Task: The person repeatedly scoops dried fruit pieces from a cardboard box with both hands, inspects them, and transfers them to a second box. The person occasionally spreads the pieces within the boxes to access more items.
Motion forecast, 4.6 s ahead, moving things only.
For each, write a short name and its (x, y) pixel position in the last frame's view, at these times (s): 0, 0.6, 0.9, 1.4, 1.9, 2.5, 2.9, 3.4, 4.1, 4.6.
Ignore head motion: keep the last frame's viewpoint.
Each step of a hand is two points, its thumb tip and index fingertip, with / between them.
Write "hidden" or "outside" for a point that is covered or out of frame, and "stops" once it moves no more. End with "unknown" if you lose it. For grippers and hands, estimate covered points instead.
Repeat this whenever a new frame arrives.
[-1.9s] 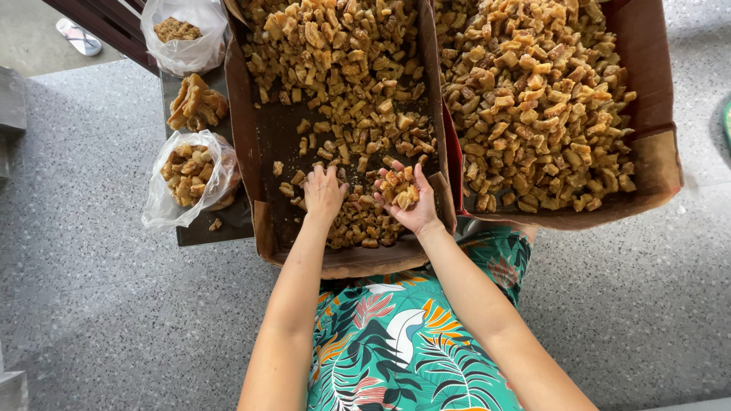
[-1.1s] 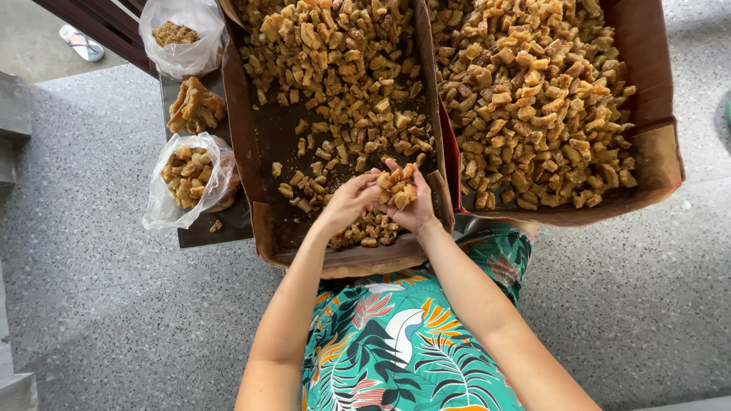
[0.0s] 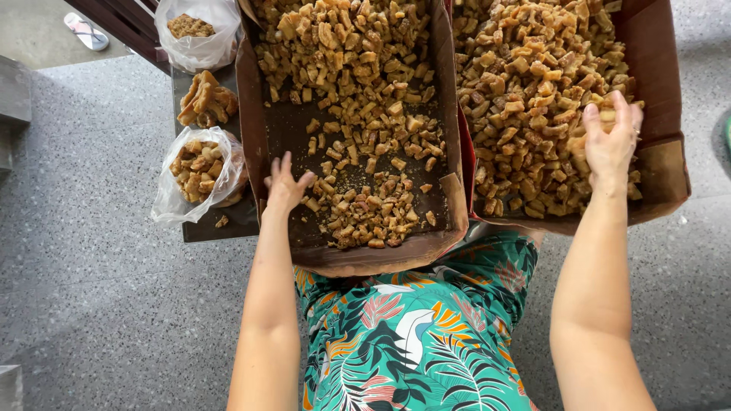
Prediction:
handful of dried fruit pieces: hidden hidden (371, 197) (400, 203) (397, 205) (402, 203) (398, 195) (406, 205) (398, 193) (531, 127)
left hand: (312, 176)/(286, 151) (323, 189)/(321, 186) (367, 182)/(374, 182) (399, 180)/(404, 164) (377, 139)/(375, 115) (358, 184)/(364, 164) (352, 176)/(355, 170) (419, 182)/(422, 177) (328, 182)/(330, 173) (295, 199)/(292, 189)
right hand: (586, 104)/(600, 91) (410, 179)/(402, 175) (405, 176)/(385, 178) (415, 174)/(389, 173) (410, 183)/(392, 186) (406, 189)/(400, 177) (426, 173)/(399, 170) (427, 171)/(395, 170) (412, 171)/(398, 175) (527, 106)/(525, 104)

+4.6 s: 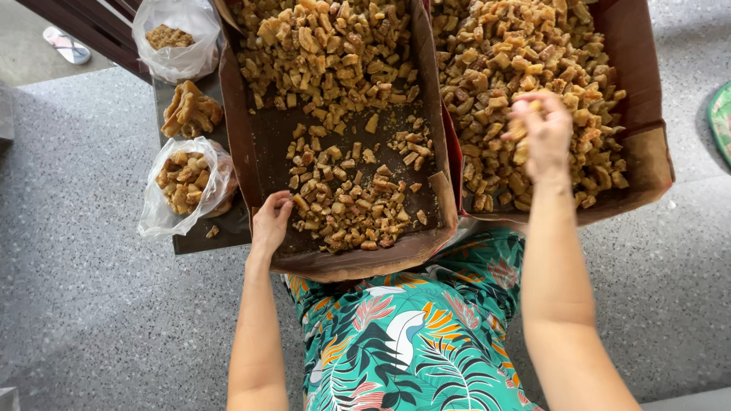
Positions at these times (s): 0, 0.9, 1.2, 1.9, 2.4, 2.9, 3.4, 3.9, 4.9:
left hand: (290, 204)/(286, 193) (331, 187)/(329, 165) (325, 157)/(329, 159) (384, 162)/(391, 168) (373, 163)/(379, 159) (344, 214)/(351, 188) (326, 192)/(328, 182) (375, 181)/(385, 164) (392, 197)/(393, 175)
right hand: (518, 103)/(516, 100) (410, 180)/(401, 176) (408, 176)/(396, 176) (417, 169)/(378, 178) (410, 170)/(385, 173) (424, 167)/(402, 162) (420, 166)/(395, 161) (419, 167)/(389, 164) (407, 171)/(374, 178)

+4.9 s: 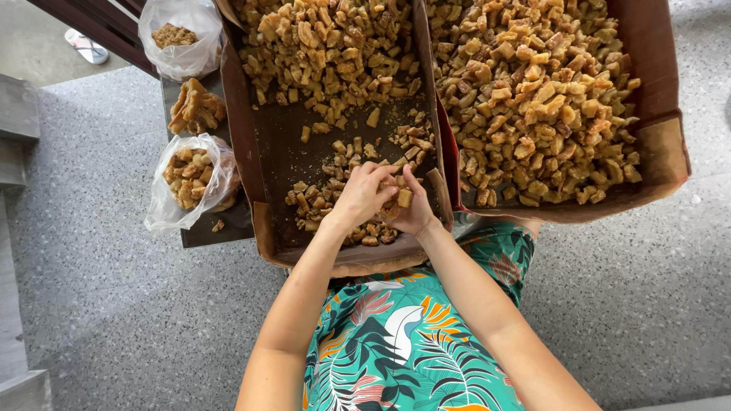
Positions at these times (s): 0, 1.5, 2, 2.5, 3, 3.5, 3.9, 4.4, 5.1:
handful of dried fruit pieces: (396, 200) (431, 179) hidden hidden hidden hidden hidden hidden hidden
heap of dried fruit pieces: (331, 53) (331, 53) (331, 53) (331, 53) (321, 52) (347, 138) (343, 116) (343, 116) (350, 138)
left hand: (393, 192)/(395, 170) (192, 162)/(187, 157) (274, 125)/(272, 115) (268, 39)/(254, 36) (307, 51)/(289, 47) (348, 150)/(345, 127) (327, 78)/(324, 64) (291, 7)/(273, 20) (340, 115)/(339, 108)
right hand: (409, 166)/(375, 173) (444, 148)/(428, 153) (557, 103)/(571, 94) (373, 33)/(380, 15) (350, 55)/(365, 29) (371, 152)/(371, 125) (378, 86)/(370, 69) (358, 13)/outside (349, 124)/(352, 107)

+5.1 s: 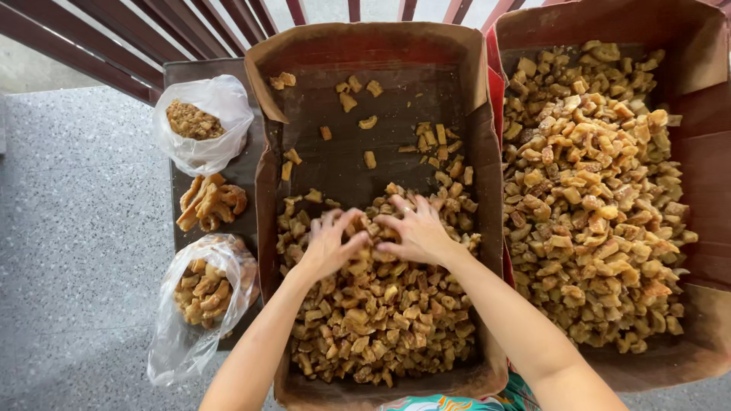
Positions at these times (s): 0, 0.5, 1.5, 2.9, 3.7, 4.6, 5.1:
heap of dried fruit pieces: (380, 291) (378, 288) (387, 306) (390, 286) (389, 323) stops
left hand: (367, 234)/(363, 215) (314, 103)/(300, 74) (369, 262)/(362, 249) (368, 294)/(385, 273) (410, 288)/(419, 265) (400, 295)/(403, 269) (394, 308)/(395, 289)
right hand: (375, 245)/(377, 215) (358, 151)/(352, 119) (407, 245)/(413, 229) (415, 295)/(407, 279) (465, 268)/(427, 263) (455, 270)/(420, 268) (467, 271)/(436, 266)

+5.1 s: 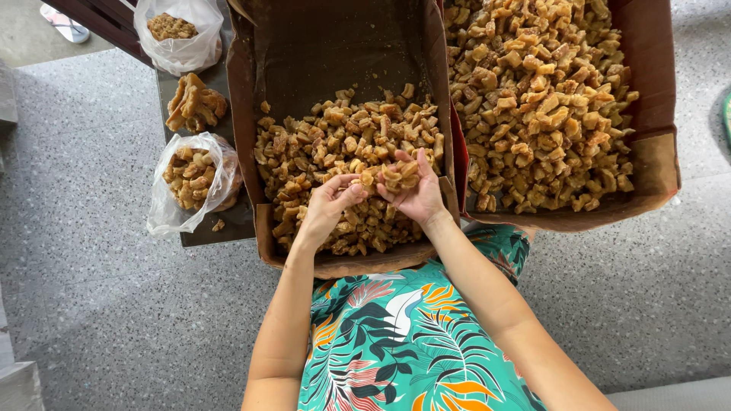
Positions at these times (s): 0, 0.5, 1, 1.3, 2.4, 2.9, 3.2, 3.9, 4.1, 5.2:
handful of dried fruit pieces: (397, 176) (383, 194) (393, 176) (416, 179) (415, 177) (416, 180) (423, 176) (413, 174) (402, 175) (412, 183)
left hand: (359, 186)/(362, 177) (369, 180)/(365, 176) (370, 182)/(368, 163) (334, 153)/(338, 135) (308, 173)/(309, 168) (173, 169)/(160, 159) (295, 173)/(298, 160) (347, 168)/(352, 149) (383, 178)/(394, 152) (372, 170)/(372, 166)
right hand: (424, 149)/(396, 152) (379, 175)/(370, 170) (415, 157)/(396, 149) (434, 157)/(413, 152) (438, 160)/(414, 152) (439, 160)/(416, 152) (445, 156)/(426, 150) (450, 150)/(417, 144) (434, 151)/(398, 147) (426, 158)/(410, 155)

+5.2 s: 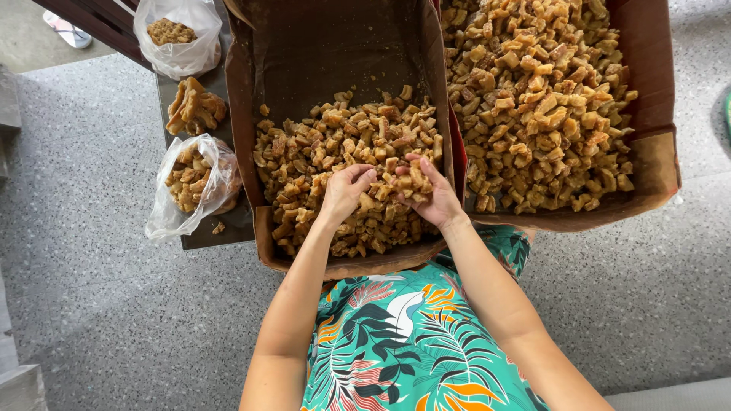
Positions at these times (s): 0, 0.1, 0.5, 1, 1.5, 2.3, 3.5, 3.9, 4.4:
handful of dried fruit pieces: (412, 184) (405, 187) (397, 193) (397, 192) (396, 185) (396, 182) hidden hidden hidden
left hand: (373, 172)/(373, 168) (376, 174)/(373, 169) (386, 178)/(381, 170) (371, 172)/(377, 182) (361, 168)/(379, 164) (355, 179)/(355, 152) (373, 171)/(371, 161) (364, 149)/(365, 137) (384, 170)/(391, 156)
right hand: (427, 159)/(410, 156) (417, 163)/(399, 162) (397, 171)/(390, 170) (399, 182)/(396, 169) (398, 174)/(399, 159) (421, 157)/(394, 156) (410, 153)/(399, 152) (412, 147)/(378, 146) (416, 149)/(369, 148)

